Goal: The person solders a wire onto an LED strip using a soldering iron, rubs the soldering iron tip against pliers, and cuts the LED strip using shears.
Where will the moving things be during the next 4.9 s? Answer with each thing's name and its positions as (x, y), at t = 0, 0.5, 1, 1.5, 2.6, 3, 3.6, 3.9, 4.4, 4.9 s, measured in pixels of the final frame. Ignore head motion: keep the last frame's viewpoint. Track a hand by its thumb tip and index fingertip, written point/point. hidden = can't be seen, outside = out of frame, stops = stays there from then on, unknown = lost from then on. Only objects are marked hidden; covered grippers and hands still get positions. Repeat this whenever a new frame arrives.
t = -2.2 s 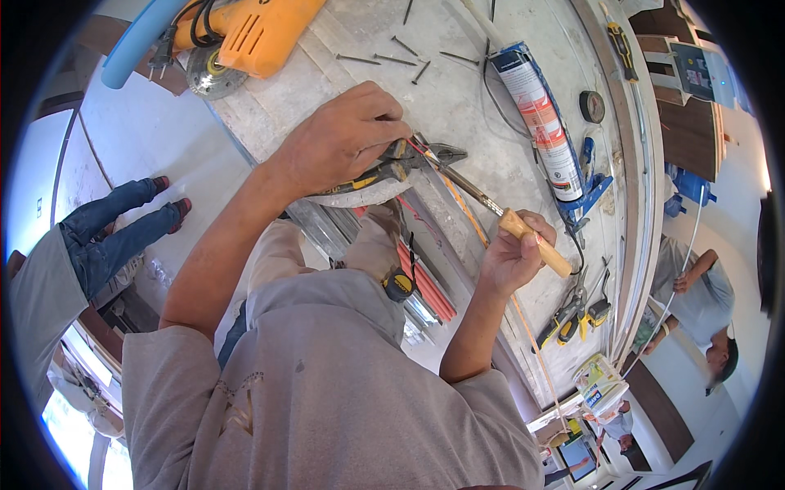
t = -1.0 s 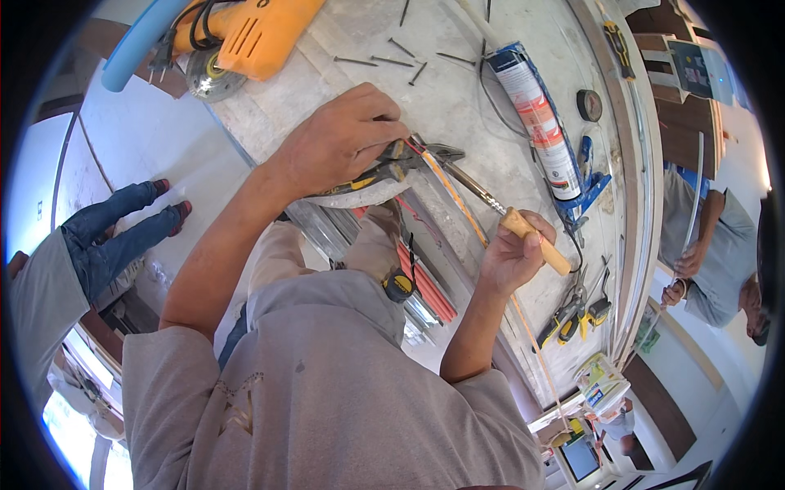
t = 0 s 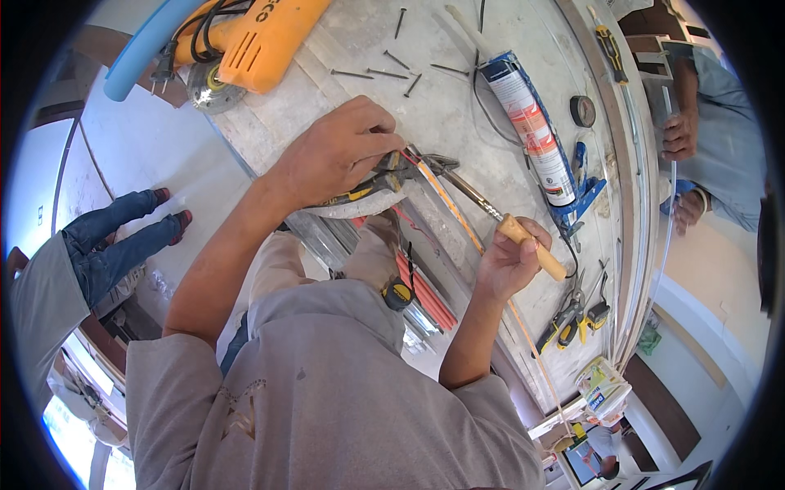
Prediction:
wooden-handled soldering iron: (503, 220) (503, 221) (502, 220) (498, 218) (501, 220) (505, 221) (507, 211) (521, 205) (537, 204) (527, 194)
short red and black wire: (406, 152) (406, 152) (404, 151) (398, 150) (408, 152) (410, 153) (403, 152) (426, 156) (428, 153) (393, 134)
left hand: (384, 151)/(398, 142) (381, 149)/(401, 139) (382, 146)/(392, 138) (376, 145)/(389, 136) (401, 144)/(398, 141) (408, 139)/(406, 139) (400, 147)/(401, 137) (414, 149)/(423, 145) (427, 125)/(434, 115) (383, 175)/(388, 133)
right hand: (534, 243)/(531, 222) (532, 243)/(532, 222) (534, 245)/(531, 223) (528, 242)/(529, 221) (528, 244)/(528, 222) (531, 248)/(531, 225) (529, 241)/(532, 220) (538, 246)/(544, 215) (485, 221)/(509, 230) (480, 214)/(499, 216)

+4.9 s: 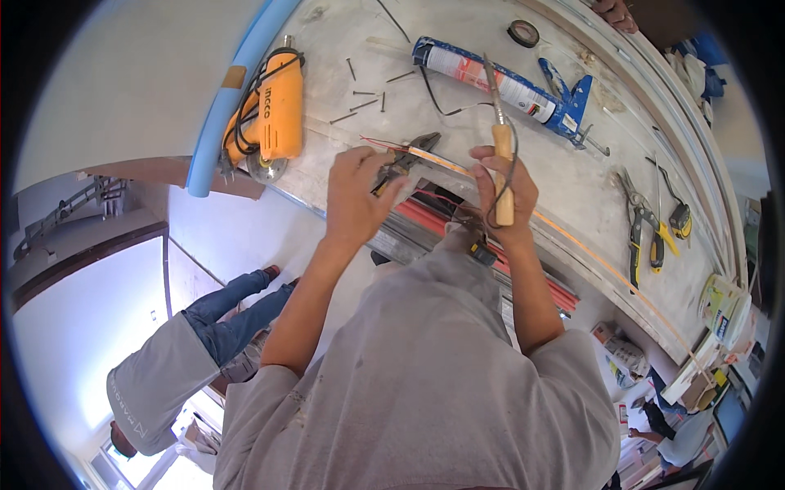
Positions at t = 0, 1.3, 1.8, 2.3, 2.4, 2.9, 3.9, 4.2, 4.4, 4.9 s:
wooden-handled soldering iron: (500, 126) (523, 125) (538, 117) (512, 109) (496, 100) (459, 95) (520, 163) (521, 157) (530, 151) (548, 137)
long LED strip: (548, 223) (548, 223) (548, 223) (548, 223) (549, 223) (549, 222) (568, 236) (564, 235) (568, 228) (571, 220)
black and yellow pliers: (399, 164) (399, 164) (399, 164) (399, 164) (399, 164) (399, 164) (399, 164) (384, 166) (341, 165) (316, 182)
short red and black wire: (384, 142) (397, 145) (422, 134) (421, 132) (424, 132) (419, 135) (385, 136) stops
left hand: (394, 172)/(379, 143) (390, 145)/(392, 133) (411, 124)/(402, 123) (412, 120)/(405, 118) (412, 121)/(407, 117) (401, 128)/(399, 123) (381, 155)/(361, 136) (382, 184)/(362, 156) (347, 181)/(326, 158) (422, 202)/(415, 190)
right hand: (477, 163)/(486, 156) (538, 163)/(530, 143) (518, 163)/(516, 150) (481, 151)/(489, 145) (467, 145)/(472, 139) (442, 142)/(442, 138) (495, 202)/(502, 196) (500, 201)/(499, 189) (510, 190)/(513, 185) (514, 175)/(525, 171)

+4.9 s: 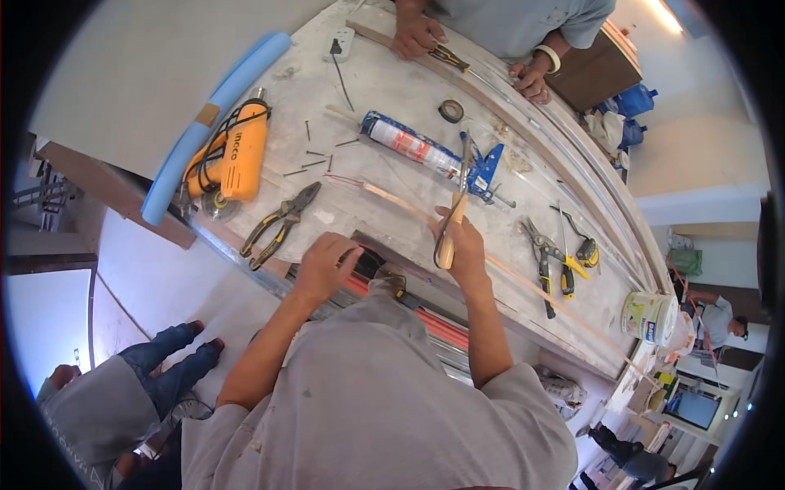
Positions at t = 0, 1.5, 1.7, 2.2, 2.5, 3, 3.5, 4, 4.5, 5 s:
wooden-handled soldering iron: (462, 192) (466, 132) (475, 136) (514, 151) (534, 152) (534, 168) (528, 164) (529, 168) (507, 181) (339, 53)
left hand: (355, 248)/(350, 238) (359, 273)/(358, 273) (396, 216)/(397, 209) (402, 181)/(404, 171) (382, 166)/(380, 164) (370, 150)/(373, 151) (366, 145)/(366, 141) (390, 150)/(389, 145) (356, 126)/(354, 122) (161, 109)/(151, 102)
right hand: (434, 225)/(443, 221) (498, 155)/(486, 132) (508, 162)/(496, 137) (526, 156)/(527, 150) (530, 127)/(538, 142) (525, 124)/(530, 147) (522, 124)/(526, 146) (524, 129)/(525, 150) (502, 141)/(505, 160) (383, 48)/(358, 57)

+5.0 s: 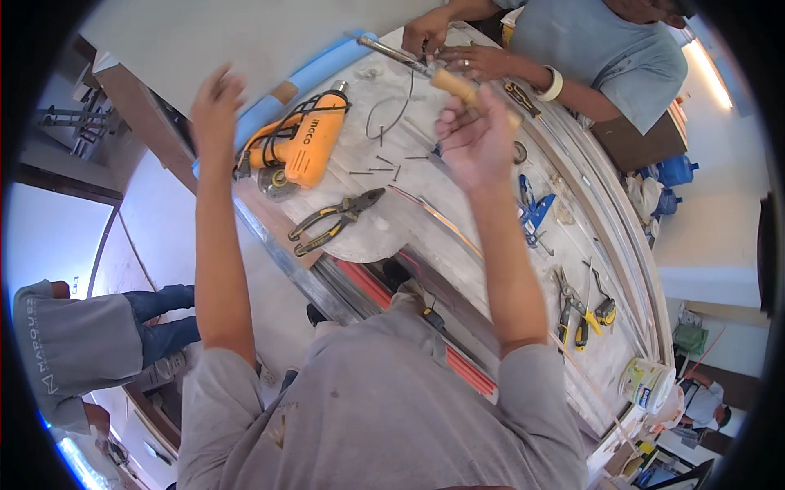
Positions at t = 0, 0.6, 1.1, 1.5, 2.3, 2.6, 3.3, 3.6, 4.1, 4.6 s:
wooden-handled soldering iron: (439, 77) (264, 130) (322, 87) (386, 147) (248, 34) (429, 119) (312, 85) (281, 73) (242, 84) (216, 116)
long LED strip: (471, 251) (471, 251) (471, 251) (471, 251) (471, 251) (471, 251) (471, 251) (471, 251) (471, 251) (537, 304)
left hand: (242, 75)/(231, 65) (335, 184)/(336, 169) (343, 166)/(341, 149) (376, 198)/(376, 178) (248, 56)/(251, 45) (401, 114)/(426, 97) (302, 97)/(311, 82) (265, 92)/(260, 73) (230, 109)/(218, 97) (213, 136)/(208, 134)
right hand: (481, 85)/(455, 86) (337, 146)/(291, 132) (388, 136)/(337, 104) (434, 185)/(408, 153) (417, 302)/(408, 287) (518, 280)/(520, 274) (533, 288)/(537, 282) (534, 293)/(538, 287) (518, 269)/(522, 261) (522, 295)/(528, 283)

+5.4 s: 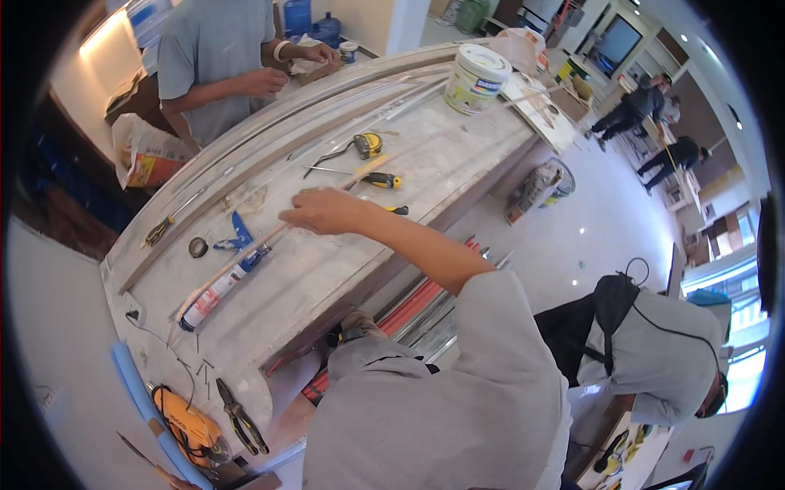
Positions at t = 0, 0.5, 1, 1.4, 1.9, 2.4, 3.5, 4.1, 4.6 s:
wooden-handled soldering iron: (162, 472) (162, 462) (162, 460) (171, 447) (181, 454) (187, 466) (193, 461) (191, 459) (191, 454)
long LED strip: (350, 186) (330, 142) (327, 119) (314, 108) (321, 81) (344, 67) (375, 60) (378, 61) outside
left hand: (170, 481)/(179, 480) (173, 467)/(176, 470) (174, 469)/(176, 471) (185, 460)/(184, 460) (196, 464)/(193, 465) (197, 472)/(194, 471) (207, 465)/(203, 465) stops
right hand: (294, 227)/(290, 217) (264, 189)/(257, 176) (269, 165)/(266, 155) (305, 118)/(295, 109) (288, 103)/(282, 96) (270, 101)/(274, 95) (305, 77)/(309, 73) (297, 82)/(303, 77) (286, 92)/(275, 72)

